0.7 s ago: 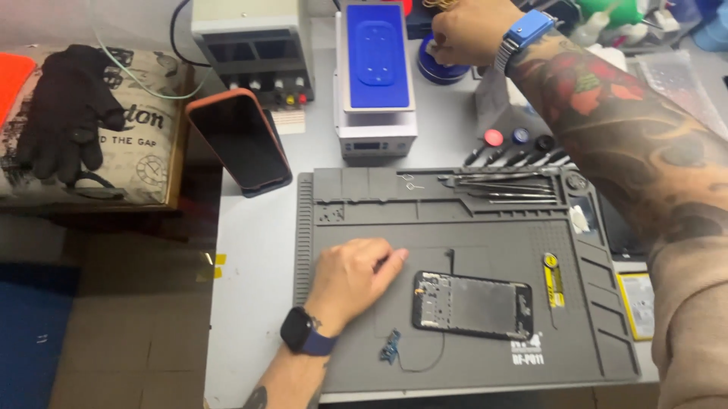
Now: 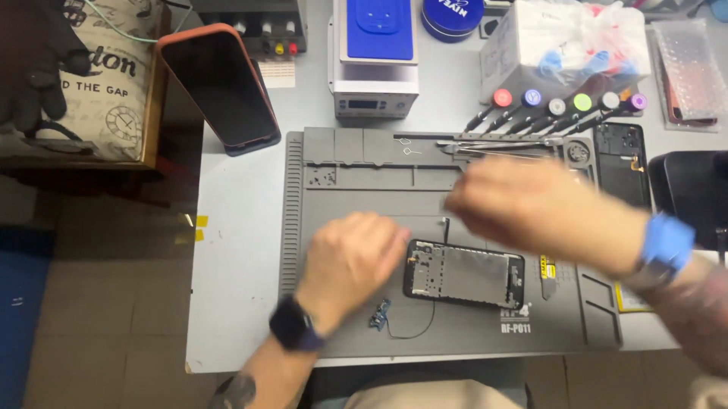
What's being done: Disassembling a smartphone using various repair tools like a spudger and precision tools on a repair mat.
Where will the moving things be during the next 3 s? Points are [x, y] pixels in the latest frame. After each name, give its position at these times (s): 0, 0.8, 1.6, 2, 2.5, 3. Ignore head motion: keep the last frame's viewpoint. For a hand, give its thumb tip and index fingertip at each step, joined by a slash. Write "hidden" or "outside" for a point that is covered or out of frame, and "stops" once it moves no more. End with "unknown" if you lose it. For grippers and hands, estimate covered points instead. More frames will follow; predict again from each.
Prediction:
left hand: [405, 232]/[384, 247] [462, 330]/[468, 291] [463, 333]/[468, 292] stops
right hand: [459, 212]/[455, 207] [427, 261]/[411, 254] [429, 247]/[421, 242] [438, 243]/[438, 240] [429, 239]/[433, 237] [446, 239]/[461, 243]

